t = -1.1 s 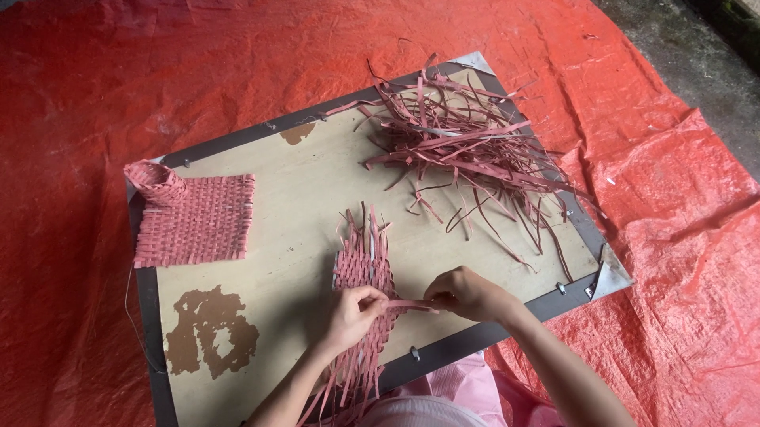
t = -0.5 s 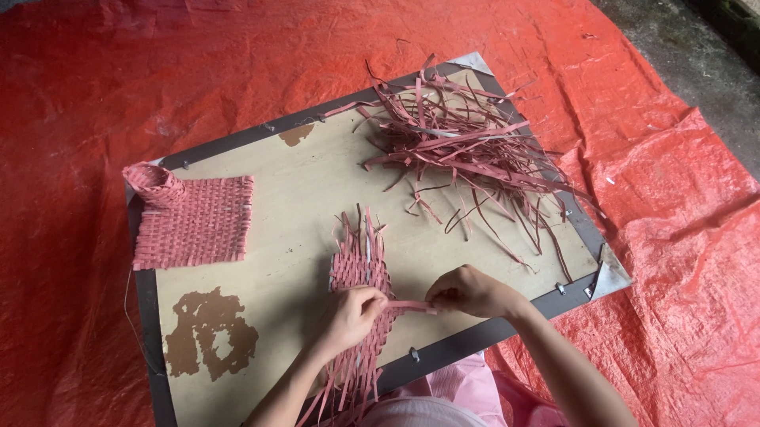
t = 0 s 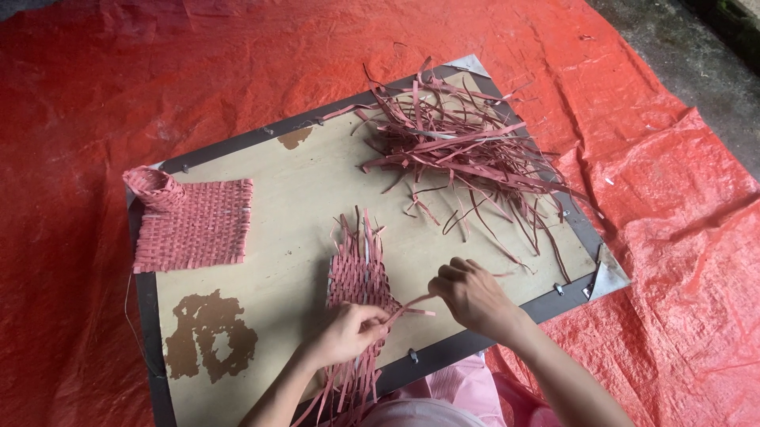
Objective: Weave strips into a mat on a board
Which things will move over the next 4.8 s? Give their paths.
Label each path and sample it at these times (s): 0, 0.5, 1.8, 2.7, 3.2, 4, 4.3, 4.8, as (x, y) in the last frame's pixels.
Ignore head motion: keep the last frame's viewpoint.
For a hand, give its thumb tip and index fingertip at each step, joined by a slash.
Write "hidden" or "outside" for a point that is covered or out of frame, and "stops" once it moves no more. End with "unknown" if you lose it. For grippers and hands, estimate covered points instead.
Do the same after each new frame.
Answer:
single pink weaving strip: (418, 300) (408, 283) (411, 329) (417, 316) (421, 317) (411, 313) (409, 311) (407, 305)
left hand: (387, 332)/(392, 329) (401, 321)/(409, 317) (404, 339)/(407, 355) (404, 323)/(410, 324) (401, 315)/(403, 325) (396, 310)/(390, 325) (397, 307)/(392, 321) (397, 302)/(393, 313)
right hand: (431, 291)/(436, 297) (410, 298)/(412, 283) (417, 333)/(426, 330) (427, 318)/(419, 321) (444, 311)/(436, 316) (431, 311)/(427, 320) (425, 307)/(427, 316) (422, 297)/(419, 306)

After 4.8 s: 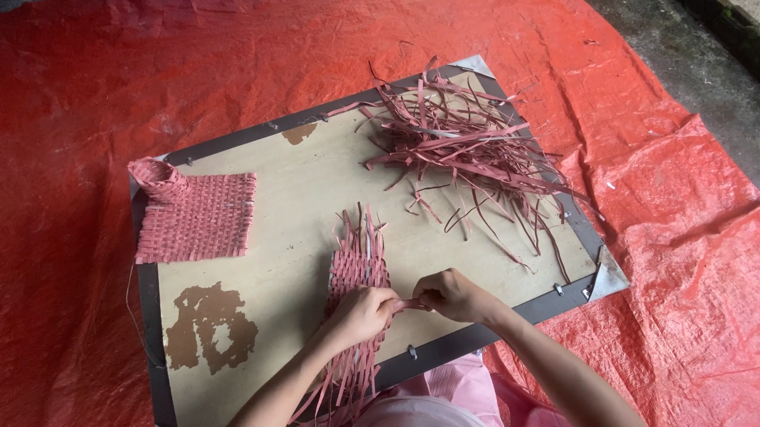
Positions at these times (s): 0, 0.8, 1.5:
left hand: (399, 301)/(395, 312) (388, 323)/(388, 300) (389, 322)/(387, 303)

